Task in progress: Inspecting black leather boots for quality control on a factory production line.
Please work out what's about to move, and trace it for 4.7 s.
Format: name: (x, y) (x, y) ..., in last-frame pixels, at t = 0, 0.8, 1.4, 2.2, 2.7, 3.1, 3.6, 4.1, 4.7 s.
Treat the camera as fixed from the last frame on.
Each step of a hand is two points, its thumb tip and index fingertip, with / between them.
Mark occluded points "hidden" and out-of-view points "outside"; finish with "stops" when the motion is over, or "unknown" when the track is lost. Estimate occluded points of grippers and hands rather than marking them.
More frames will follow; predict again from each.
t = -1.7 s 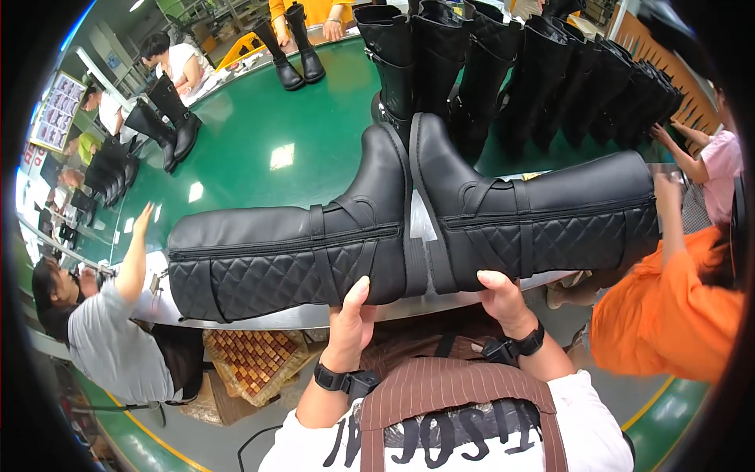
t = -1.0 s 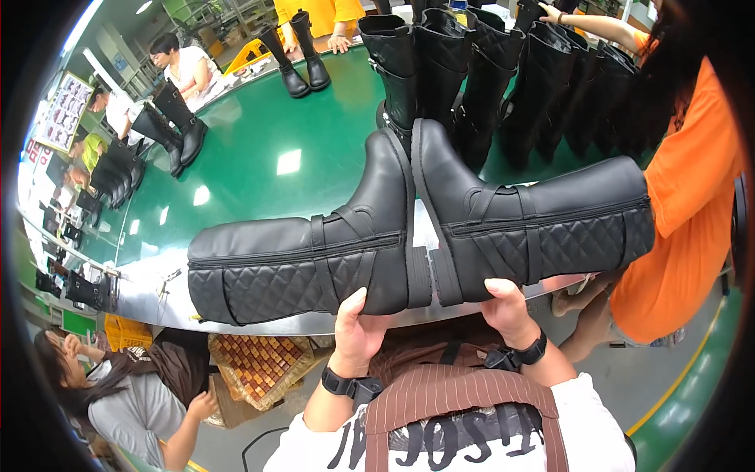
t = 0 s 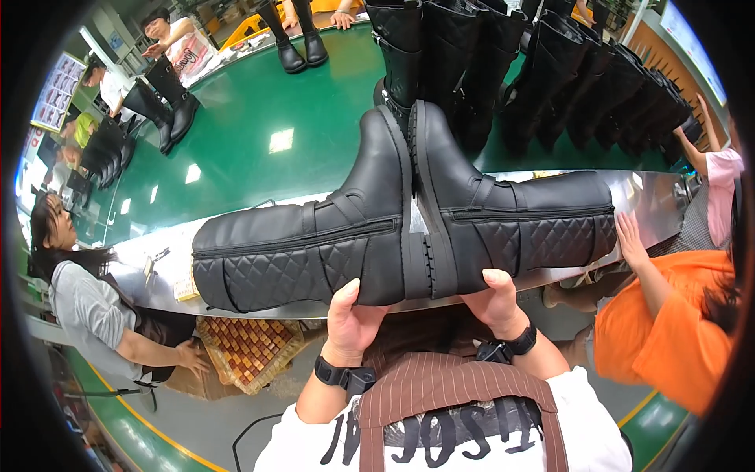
black quilted tall boot: (309, 248) (292, 262) (519, 277) (358, 124) (360, 128) (378, 131) (407, 165) (465, 168) (419, 101)
black quilted tall boot: (507, 224) (423, 201) (588, 190) (472, 120) (481, 114) (490, 118) (523, 165) (534, 201) (384, 67)
left hand: (345, 285)/(376, 264) (407, 282)/(382, 238) (380, 215)/(415, 207) (341, 244)/(376, 218) (335, 246)/(370, 220) (344, 248)/(376, 223) (391, 240)/(409, 223) (406, 244)/(432, 238) (334, 202)/(338, 202)
right hand: (487, 276)/(454, 265) (466, 180)/(433, 184) (482, 236)/(451, 228) (530, 227)/(496, 214) (528, 225)/(500, 211) (539, 230)/(507, 216) (489, 289)/(518, 206) (481, 290)/(470, 227) (367, 91)/(382, 81)

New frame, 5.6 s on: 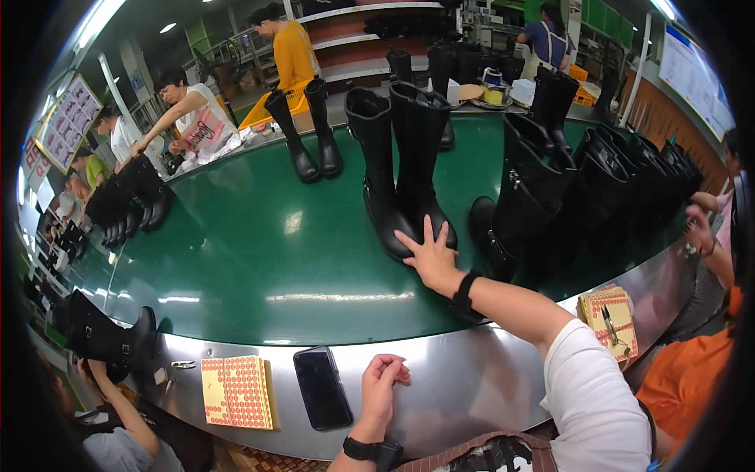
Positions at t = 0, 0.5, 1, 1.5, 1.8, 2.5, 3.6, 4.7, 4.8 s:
black quilted tall boot: (421, 171) (414, 160) (437, 181) (442, 374) (454, 393) (466, 414) (459, 420) stops
small brown cleaning pad: hidden hidden hidden (578, 354) (573, 345) (537, 418) (505, 438) (516, 429) (493, 440)
left hand: (397, 361)/(399, 361) (397, 366)/(402, 365) (394, 357)/(398, 356) (411, 371)/(419, 353) (432, 374)/(438, 362) (454, 409)/(451, 388) (446, 409)/(445, 394) stops
right hand: (407, 262)/(398, 234) (414, 219)/(431, 192) (440, 242)/(456, 209) (511, 441)/(483, 413) (564, 345)/(583, 321) (529, 409)/(531, 403) (501, 428)/(505, 420) (505, 424)/(519, 415) (484, 436)/(499, 427)

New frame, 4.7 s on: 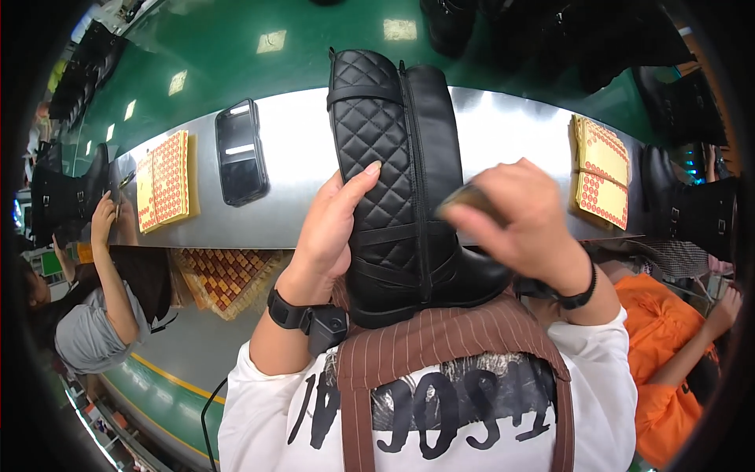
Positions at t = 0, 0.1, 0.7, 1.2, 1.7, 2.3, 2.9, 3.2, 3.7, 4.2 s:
black quilted tall boot: (399, 195) (395, 196) (402, 196) (402, 200) (397, 186) (390, 175) (407, 190) (405, 198) (398, 201) (390, 203)
small brown cleaning pad: (466, 201) (427, 215) (484, 221) (481, 187) hidden hidden (443, 192) (493, 199) (534, 156) (458, 204)
left hand: (371, 167)/(384, 158) (370, 169)/(384, 158) (373, 167)/(385, 156) (372, 167)/(382, 157) (367, 175)/(370, 163) (343, 172)/(381, 162) (364, 167)/(405, 166) (362, 169)/(399, 167) (352, 171)/(391, 164) (351, 174)/(390, 169)
right hand: (454, 213)/(478, 206) (424, 229)/(447, 220) (465, 224)/(489, 223) (470, 197)/(491, 191) (429, 204)/(451, 201) (416, 231)/(431, 224) (423, 204)/(458, 204) (484, 210)/(498, 200) (516, 148)/(526, 153) (452, 220)/(469, 211)

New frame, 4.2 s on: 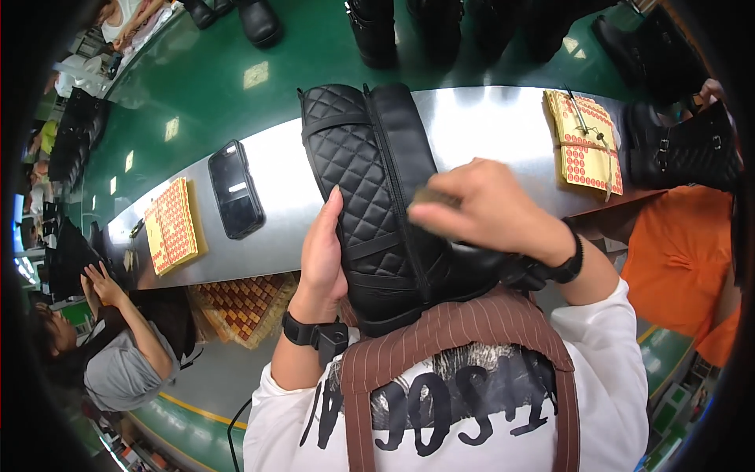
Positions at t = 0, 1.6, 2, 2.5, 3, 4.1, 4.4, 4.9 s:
black quilted tall boot: (377, 212) (302, 179) (299, 167) (197, 166) (223, 62) outside outside outside
black quilted tall boot: (258, 21) (258, 21) (258, 21) (258, 21) (258, 21) (258, 21) (258, 21) outside
small brown cleaning pad: (434, 201) (508, 140) stops
left hand: (336, 192)/(372, 181) (227, 170)/(268, 140) (212, 173)/(245, 137) (163, 150)/(189, 142) (264, 145)/(266, 137) (291, 3)/(273, 24) (293, 10)/(275, 38) (266, 38)/(231, 52)
right hand: (434, 217)/(452, 206) (405, 268)/(360, 219) (494, 125)/(504, 99) (408, 241)/(416, 164) (323, 137)/(351, 94) (398, 159)/(386, 171) (403, 160)/(393, 170) (405, 155)/(395, 165)

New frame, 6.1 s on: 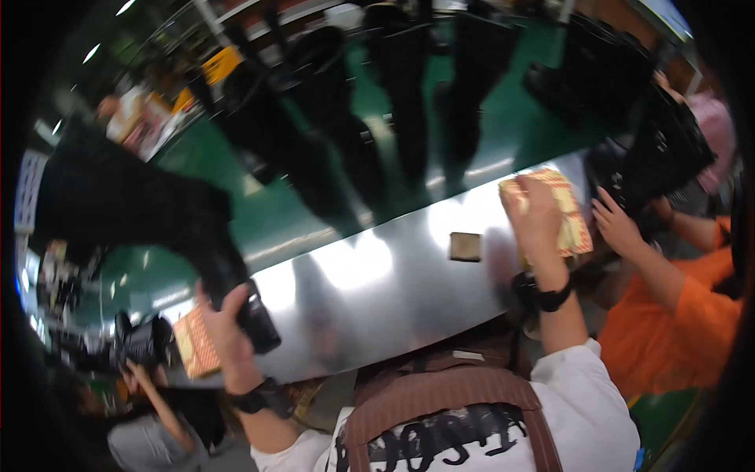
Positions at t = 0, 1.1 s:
black quilted tall boot: (159, 212) (310, 315)
left hand: (241, 288)/(209, 271) (357, 350)/(304, 329)
right hand: (507, 202)/(515, 188) (333, 312)/(349, 305)

